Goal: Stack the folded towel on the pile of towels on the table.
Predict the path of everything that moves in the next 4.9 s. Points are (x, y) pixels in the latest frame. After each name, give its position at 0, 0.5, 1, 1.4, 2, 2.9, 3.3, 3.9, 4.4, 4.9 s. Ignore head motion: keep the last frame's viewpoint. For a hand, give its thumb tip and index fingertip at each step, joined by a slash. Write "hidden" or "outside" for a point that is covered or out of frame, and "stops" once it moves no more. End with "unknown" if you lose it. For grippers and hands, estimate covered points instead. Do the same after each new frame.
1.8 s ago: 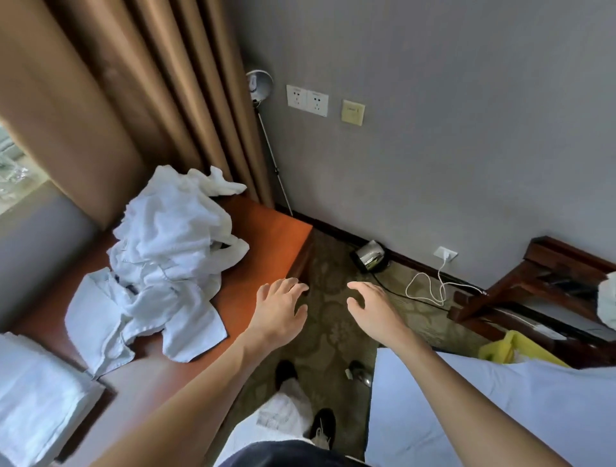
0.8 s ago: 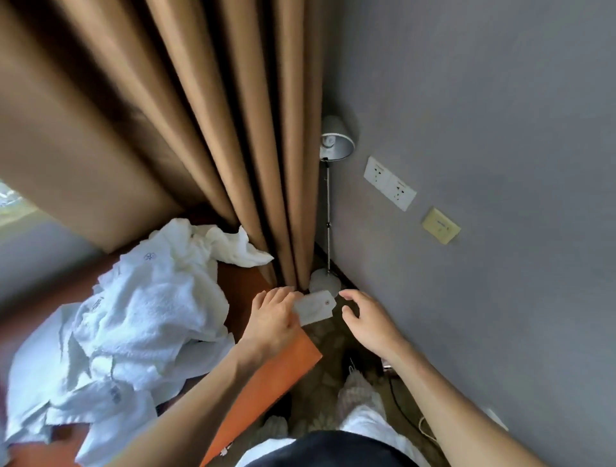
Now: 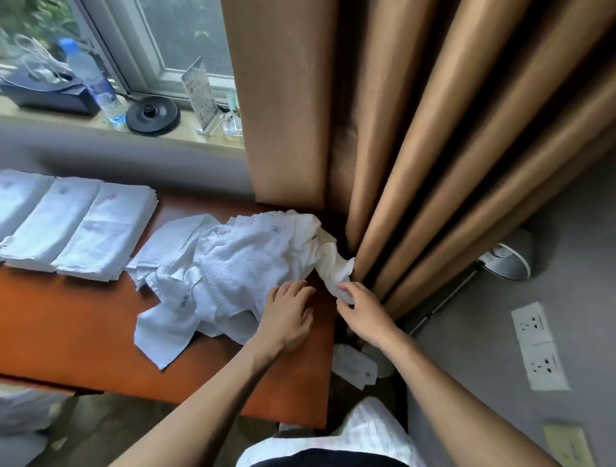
white towel with blue flower: (248, 258) (248, 258) (257, 259) (264, 266) (274, 281) (277, 281) (279, 297) (274, 297) stops
left hand: (309, 308)/(315, 285) (274, 292)/(269, 269) (265, 285)/(247, 261) (233, 262)/(225, 220) (254, 261)/(259, 249) (256, 247)/(250, 259) (247, 260)/(244, 263) (233, 270)/(230, 268) (238, 276)/(233, 273) (238, 260)/(234, 259)
right hand: (339, 299)/(336, 285) (287, 254)/(286, 252) (269, 241)/(280, 241) (267, 222)/(276, 228) (262, 235)/(265, 236) (290, 248)/(294, 250) (286, 274)/(284, 274) (290, 283)/(277, 272) (294, 281)/(280, 266) (292, 279)/(290, 292)

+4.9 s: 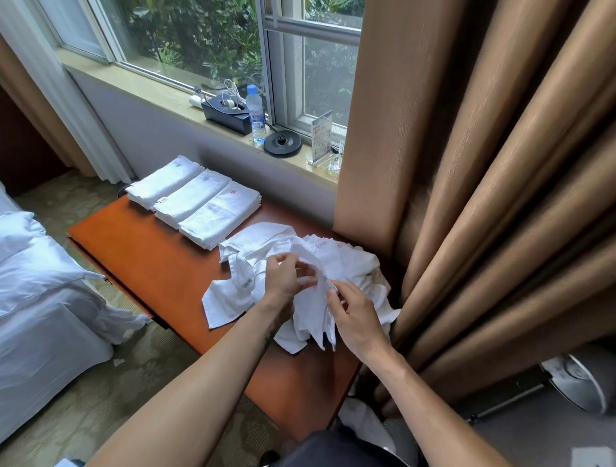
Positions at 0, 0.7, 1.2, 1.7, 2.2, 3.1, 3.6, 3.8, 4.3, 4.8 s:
white towel with blue flower: (312, 303) (314, 287) (301, 323) (258, 319) (167, 323) (30, 313) outside outside (35, 204) (101, 184)
left hand: (298, 259)/(295, 257) (309, 276)/(305, 276) (285, 289)/(292, 293) (226, 295)/(239, 290) (107, 311)/(109, 311) outside outside outside outside (64, 158)/(67, 155)
right hand: (331, 289)/(325, 300) (310, 280)/(290, 270) (326, 292)/(318, 273) (285, 292)/(285, 292) (173, 289)/(172, 288) (15, 277)/(6, 278) outside outside (13, 178)/(8, 175) (92, 159)/(86, 160)

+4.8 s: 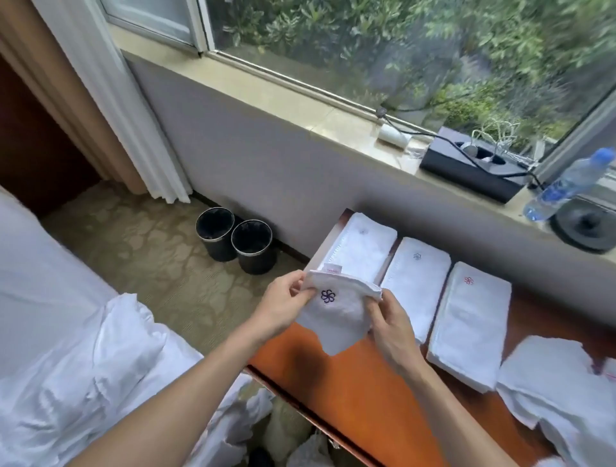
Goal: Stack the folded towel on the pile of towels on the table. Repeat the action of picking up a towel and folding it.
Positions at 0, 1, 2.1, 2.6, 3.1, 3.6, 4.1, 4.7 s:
white towel with blue flower: (339, 310) (360, 263) (358, 258) stops
left hand: (315, 293)/(320, 287) (363, 214)/(367, 214) (323, 280)/(330, 266) (334, 311)/(348, 298) outside outside outside outside
right hand: (369, 296)/(360, 299) (396, 224)/(397, 221) (354, 298)/(363, 283) (374, 337)/(381, 324) outside outside outside outside

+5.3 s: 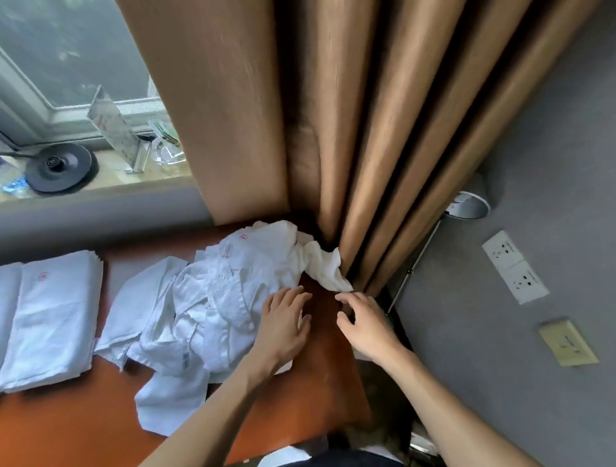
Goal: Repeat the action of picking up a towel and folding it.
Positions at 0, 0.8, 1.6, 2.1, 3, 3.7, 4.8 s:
white towel with red flower: (325, 267) (322, 263) (367, 279) (404, 282) (355, 309) (353, 306) (359, 325)
left hand: (307, 314)/(311, 293) (326, 304)/(322, 284) (340, 277)/(332, 260) (350, 277)/(359, 280) (317, 281)/(308, 286) (355, 295)/(351, 290) (361, 296)/(345, 307)
right hand: (340, 310)/(336, 295) (333, 285)/(324, 266) (378, 253)/(381, 257) (422, 237)/(422, 245) (370, 287)/(366, 275) (367, 284)/(360, 281) (366, 302)/(357, 283)

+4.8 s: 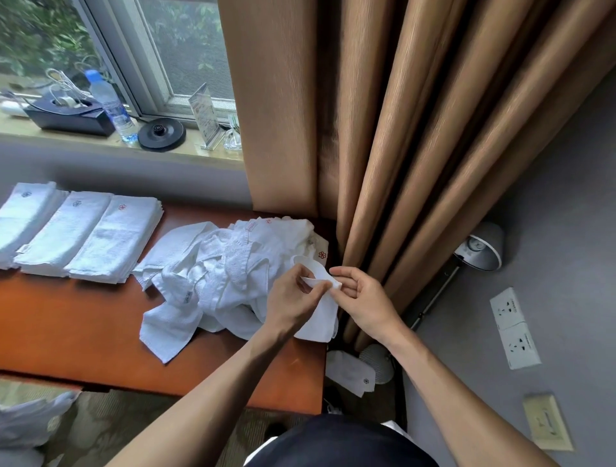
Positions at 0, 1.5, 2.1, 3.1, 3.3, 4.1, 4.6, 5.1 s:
white towel with red flower: (321, 306) (255, 352) (138, 463) outside outside outside outside outside
left hand: (328, 281)/(313, 285) (222, 337)/(224, 331) outside outside outside outside outside outside
right hand: (332, 289)/(331, 272) (273, 305)/(269, 305) (136, 405)/(128, 419) outside outside outside outside outside

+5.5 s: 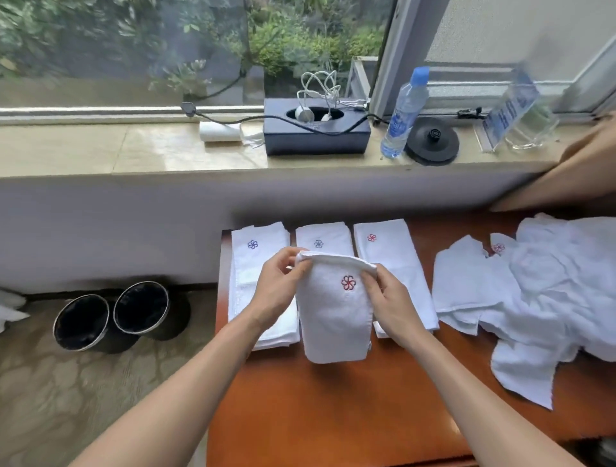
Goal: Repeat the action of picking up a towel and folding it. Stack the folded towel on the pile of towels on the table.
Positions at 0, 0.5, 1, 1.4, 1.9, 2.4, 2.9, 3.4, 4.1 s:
white towel with red flower: (334, 308) (330, 275) stops
left hand: (309, 257)/(313, 255) (309, 218)/(311, 218) (312, 261)/(299, 242) (317, 318)/(312, 295) (323, 351)/(326, 330) (404, 415)/(414, 397) outside outside outside
right hand: (361, 270)/(354, 273) (351, 223)/(352, 236) (342, 257)/(348, 242) (356, 307)/(362, 282) (368, 359)/(372, 332) (467, 441)/(470, 418) outside outside outside

